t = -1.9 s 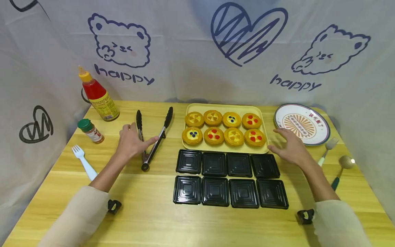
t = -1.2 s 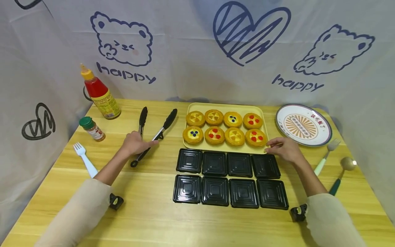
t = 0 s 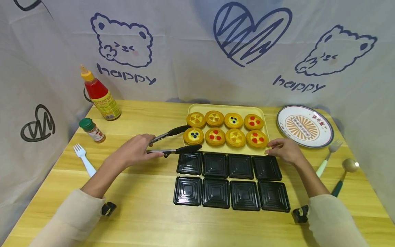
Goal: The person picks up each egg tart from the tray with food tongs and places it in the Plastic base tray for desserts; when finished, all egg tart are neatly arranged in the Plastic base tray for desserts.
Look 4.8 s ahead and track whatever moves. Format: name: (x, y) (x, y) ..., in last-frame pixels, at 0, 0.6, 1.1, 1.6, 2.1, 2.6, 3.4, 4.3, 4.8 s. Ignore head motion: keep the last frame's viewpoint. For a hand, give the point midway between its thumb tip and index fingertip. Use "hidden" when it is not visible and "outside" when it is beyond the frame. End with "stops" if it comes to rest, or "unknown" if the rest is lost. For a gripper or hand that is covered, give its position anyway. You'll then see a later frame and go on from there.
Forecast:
black and steel food tongs: (165, 143) (162, 153) (159, 162) (182, 140) (183, 138) (185, 159) (206, 135) (211, 157) (216, 143)
blueberry egg tart: (194, 137) (190, 147) (190, 158) stops
strawberry egg tart: (215, 137) (215, 137) (215, 137) (215, 137) (214, 137) (216, 160) stops
yellow fruit egg tart: (235, 138) (235, 138) (235, 138) (235, 138) (235, 138) (235, 138) (235, 138) (242, 162) (243, 163)
left hand: (160, 145) (152, 155) (150, 163) (175, 144) (179, 142) (179, 158) (199, 139) (202, 158) (210, 147)

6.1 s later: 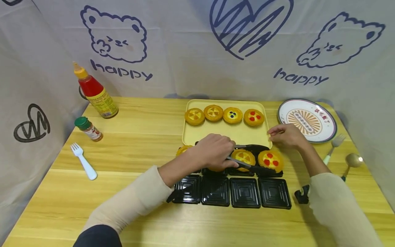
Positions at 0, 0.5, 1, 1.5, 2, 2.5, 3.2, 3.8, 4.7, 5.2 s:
black and steel food tongs: (239, 155) (189, 129) (169, 122) (154, 154) (152, 191) (155, 157) (188, 118) (174, 157) (177, 185) (197, 125)
yellow fruit egg tart: (194, 117) (194, 117) (194, 116) (189, 147) (186, 187) stops
yellow fruit egg tart: (214, 113) (214, 113) (214, 113) (214, 113) (214, 113) (214, 113) (213, 113) (215, 153) (215, 189) (215, 189)
left hand: (229, 158) (185, 133) (165, 125) (145, 158) (142, 191) (152, 159) (183, 124) (170, 157) (171, 182) (191, 129)

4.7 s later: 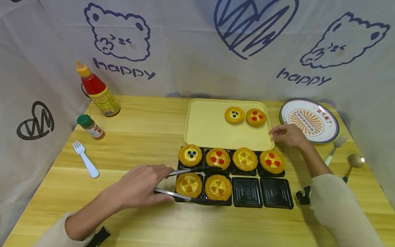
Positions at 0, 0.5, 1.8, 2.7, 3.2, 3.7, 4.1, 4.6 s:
black and steel food tongs: (180, 185) (200, 124) (209, 169) (210, 166) (228, 115) (229, 117) (224, 143) (243, 182)
blueberry egg tart: (235, 115) (235, 115) (253, 178) (249, 191) stops
strawberry egg tart: (256, 117) (256, 117) (256, 117) (256, 117) (256, 117) (257, 118) (264, 149) (282, 194)
left hand: (174, 181) (194, 128) (202, 168) (204, 164) (220, 120) (220, 123) (216, 145) (232, 181)

